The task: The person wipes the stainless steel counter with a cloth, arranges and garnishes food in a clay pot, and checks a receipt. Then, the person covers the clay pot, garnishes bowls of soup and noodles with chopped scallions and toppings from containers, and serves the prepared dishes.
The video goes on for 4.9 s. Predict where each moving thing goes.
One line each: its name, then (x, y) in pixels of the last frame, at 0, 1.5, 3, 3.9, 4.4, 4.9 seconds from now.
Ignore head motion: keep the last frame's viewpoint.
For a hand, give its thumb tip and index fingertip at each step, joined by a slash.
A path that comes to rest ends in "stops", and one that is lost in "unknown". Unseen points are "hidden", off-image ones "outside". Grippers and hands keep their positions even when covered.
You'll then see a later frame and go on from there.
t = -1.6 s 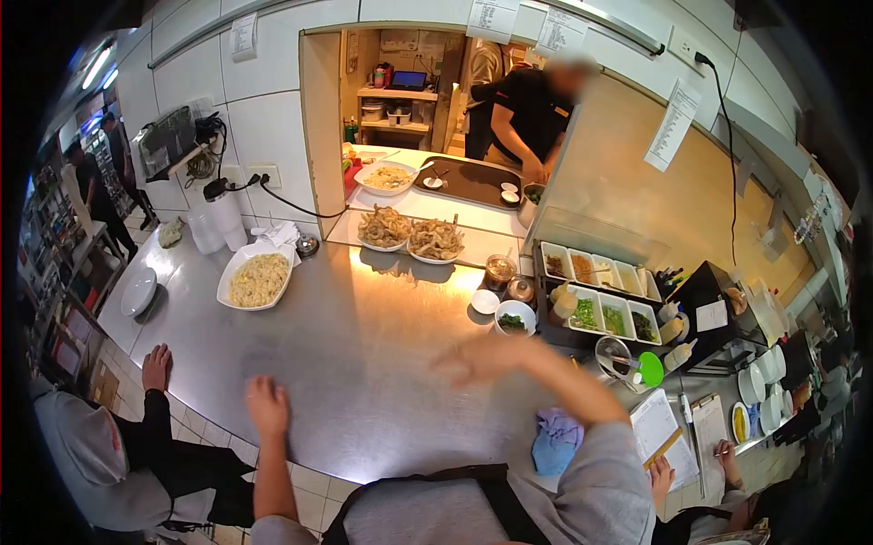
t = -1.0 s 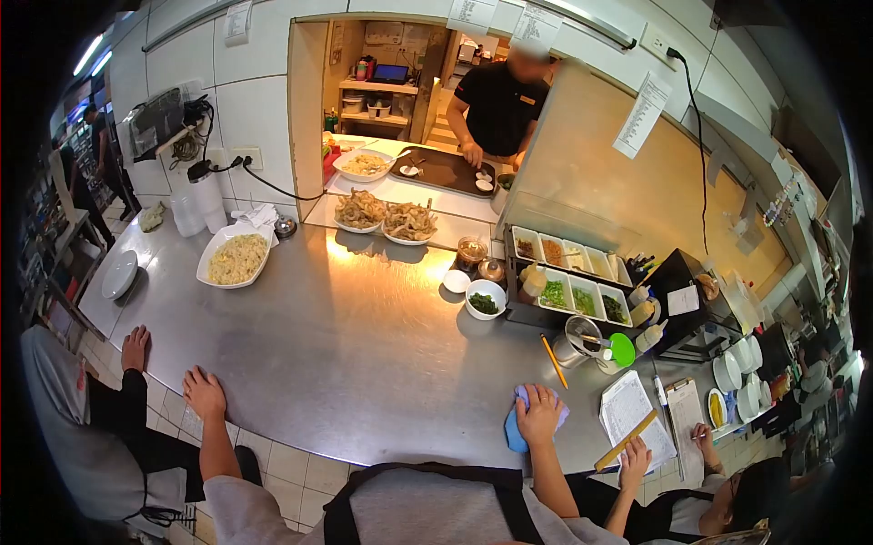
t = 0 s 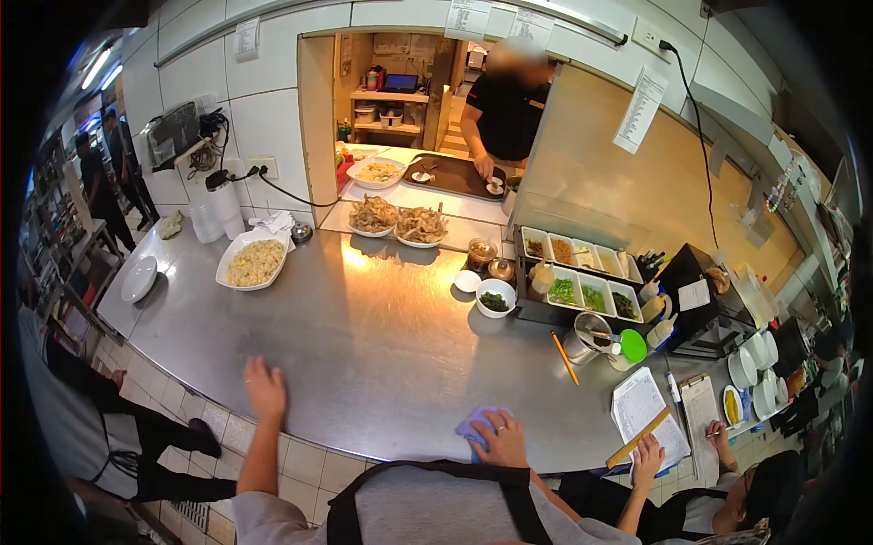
purple cloth: (480, 422) (458, 410) (368, 450) (212, 493) (271, 408) (313, 377)
blue cloth: (479, 441) (469, 442) (382, 446) (287, 468) (336, 364) (335, 357)
left hand: (275, 373)/(259, 358) (334, 401)/(318, 381) (388, 453)/(379, 423) (225, 472)/(238, 482) (269, 382)/(275, 360) (193, 353)/(197, 354)
right hand: (473, 443)/(476, 423) (471, 411)/(467, 397) (385, 437)/(378, 427) (302, 447)/(308, 455) (334, 325)/(338, 307) (318, 370)/(308, 345)

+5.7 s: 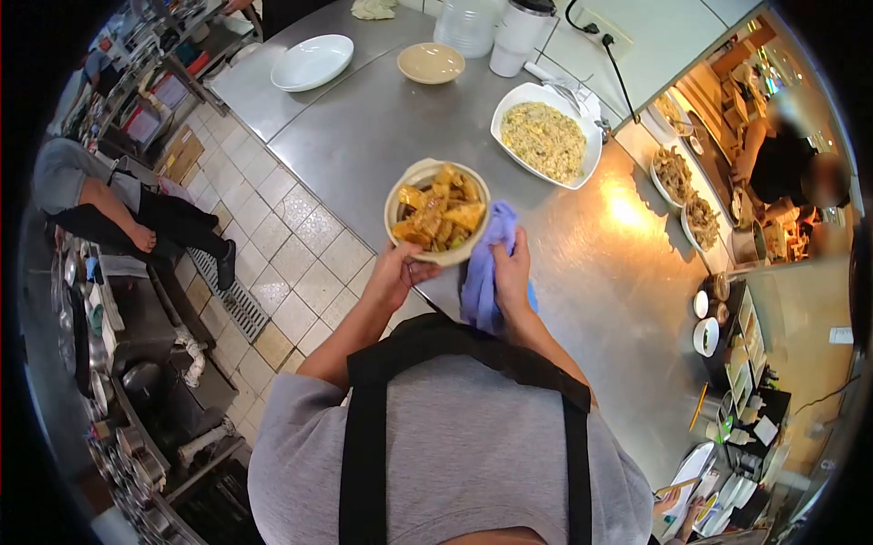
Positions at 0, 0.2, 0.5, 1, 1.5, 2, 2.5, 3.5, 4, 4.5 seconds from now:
purple cloth: (486, 272) (510, 208) (506, 319) (636, 361) (628, 381) (641, 395) stops
blue cloth: (529, 297) (556, 306) (590, 317) (633, 331) (643, 423) stops
clay pot of food: (438, 211) (469, 251) (507, 246) (562, 284) (570, 309) (565, 304) (607, 337) (646, 381) stops
shallow beige dish: (431, 63) (431, 63) (431, 63) (431, 63) (431, 63) (418, 77) (486, 231) (582, 303) stops
small metal tongs: hidden hidden hidden hidden hidden hidden hidden (723, 416) (717, 426) (688, 423)
left hand: (416, 247)/(423, 235) (431, 279)/(438, 259) (469, 274)/(469, 246) (536, 289)/(540, 252) (423, 94)/(422, 99) (405, 89)/(403, 84) (466, 244)/(458, 224) (606, 381)/(604, 371) (642, 397)/(639, 379) (638, 401)/(632, 383)
right hand: (497, 242)/(501, 224) (518, 224)/(504, 207) (505, 257)/(488, 244) (654, 349)/(660, 338) (652, 378)/(664, 368) (627, 318)/(625, 302) (650, 373)/(649, 357) (732, 425)/(730, 422) (710, 443)/(716, 432) (686, 442)/(692, 431)

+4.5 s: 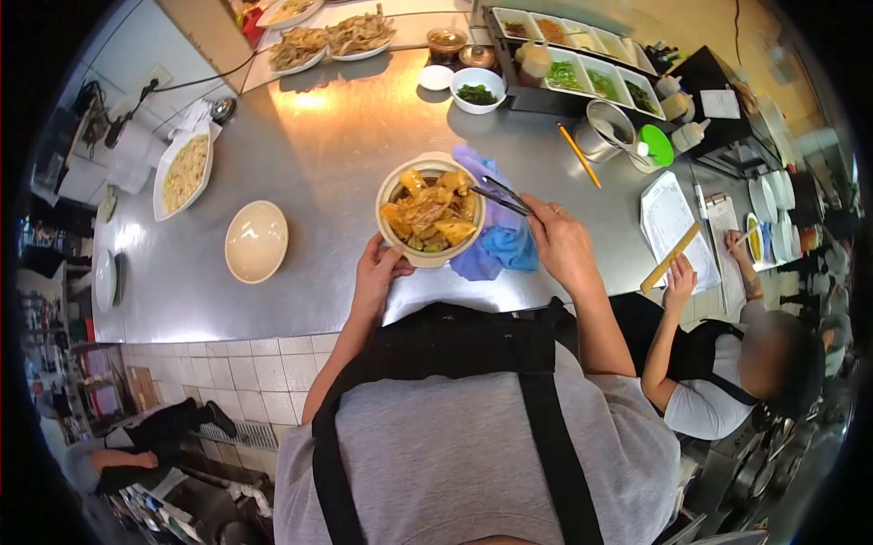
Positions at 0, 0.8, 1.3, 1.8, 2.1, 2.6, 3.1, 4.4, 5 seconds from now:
small metal tongs: (502, 196) (467, 184) (487, 182) (480, 196) (433, 180) (429, 174) (418, 184) (421, 181) (615, 124)
right hand: (534, 220)/(529, 198) (498, 215)/(494, 191) (518, 213)/(512, 189) (518, 220)/(506, 198) (474, 190)/(463, 175) (473, 172)/(457, 160) (459, 192)/(445, 181) (453, 176)/(442, 171) (643, 116)/(642, 118)

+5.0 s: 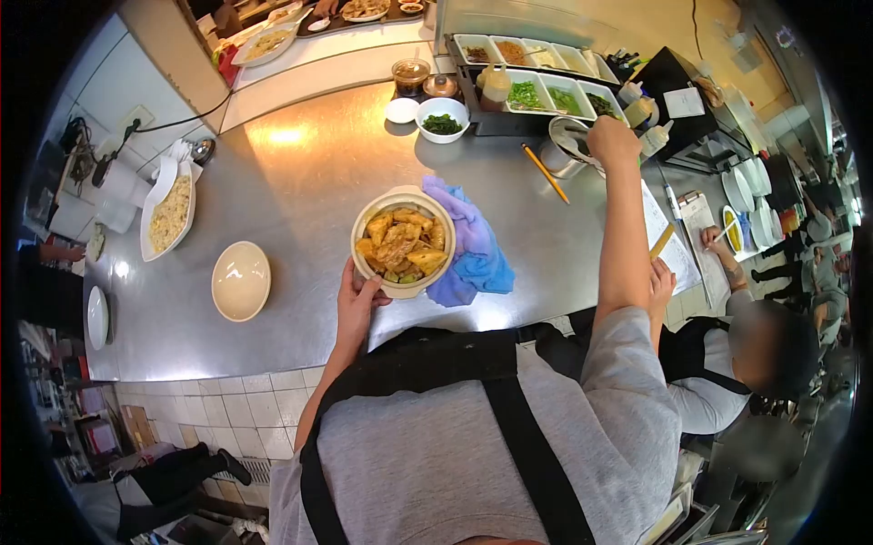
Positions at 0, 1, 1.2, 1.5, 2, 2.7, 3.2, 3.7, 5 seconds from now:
purple cloth: (461, 245) (446, 283) (444, 286) (443, 270) (446, 279) (439, 269) (468, 241) (454, 244) (461, 258)
clay pot of food: (402, 241) (390, 258) (390, 258) (391, 257) (391, 256) (387, 251) (388, 245) stops
left hand: (378, 276)/(358, 254) (345, 242)/(353, 230) (347, 242)/(353, 229) (346, 244)/(351, 231) (345, 249)/(349, 235) (343, 263)/(340, 246) (354, 286)/(348, 268) (352, 223)/(354, 215) (345, 242)/(345, 230)
right hand: (602, 128)/(603, 130) (376, 214)/(371, 208) (381, 220)/(375, 216) (419, 225)/(416, 221) (439, 250)/(433, 242) (441, 240)/(430, 232) (526, 187)/(514, 188) (439, 205)/(436, 200) (508, 206)/(507, 202)

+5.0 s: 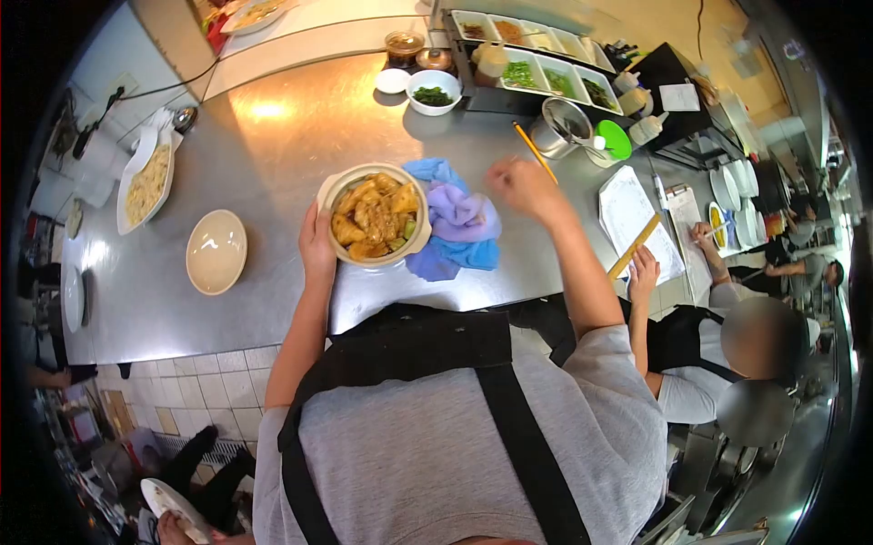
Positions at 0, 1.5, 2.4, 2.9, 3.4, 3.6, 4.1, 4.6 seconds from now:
small metal tongs: hidden (406, 195) (370, 225) (369, 221) (361, 218) (367, 216) (389, 193) (399, 217)
left hand: (325, 211)/(325, 200) (341, 256)/(323, 234) stops
right hand: (497, 180)/(496, 177) (459, 198)/(428, 183) (408, 213)/(389, 205) (400, 204)/(391, 202) (381, 196)/(373, 193) (392, 195)/(382, 191) (421, 181)/(405, 173) (403, 206)/(377, 201)

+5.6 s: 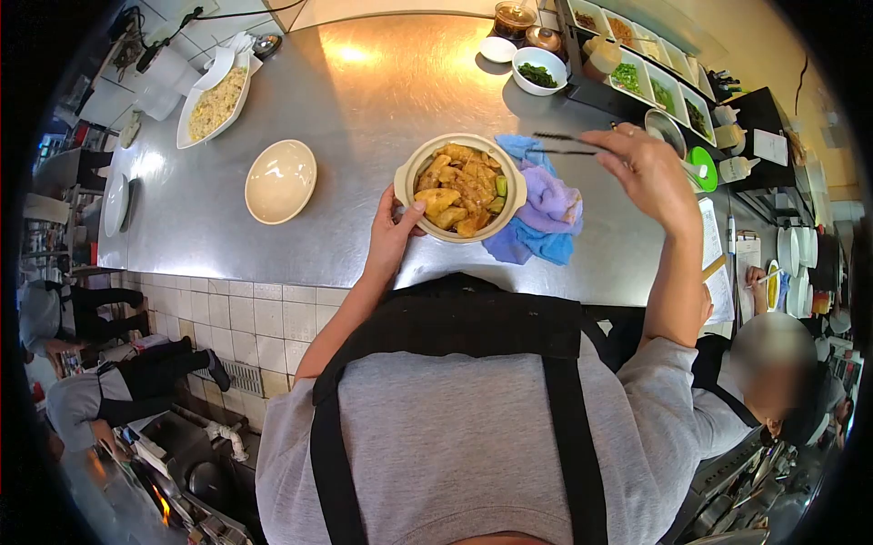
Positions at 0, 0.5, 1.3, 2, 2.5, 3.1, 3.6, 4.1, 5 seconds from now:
purple cloth: (546, 204) (546, 204) (546, 204) (526, 198) (512, 206) (511, 232) (520, 238) (549, 267) (521, 221)
small metal tongs: (563, 143) (643, 124) hidden hidden hidden hidden hidden hidden hidden
left hand: (421, 203)/(408, 182) (413, 194)/(412, 179) (405, 180)/(414, 174) (414, 161)/(419, 158) (415, 162)/(421, 158) (406, 181)/(411, 178) (401, 191)/(393, 175) (499, 296)/(494, 289) (383, 214)/(383, 211)
right hand: (608, 156)/(595, 139) (659, 147)/(660, 139) (639, 134)/(647, 134) (494, 152)/(493, 141) (505, 176)/(491, 163) (524, 199)/(516, 192) (540, 229)/(525, 224) (623, 260)/(610, 244) (522, 228)/(524, 204)

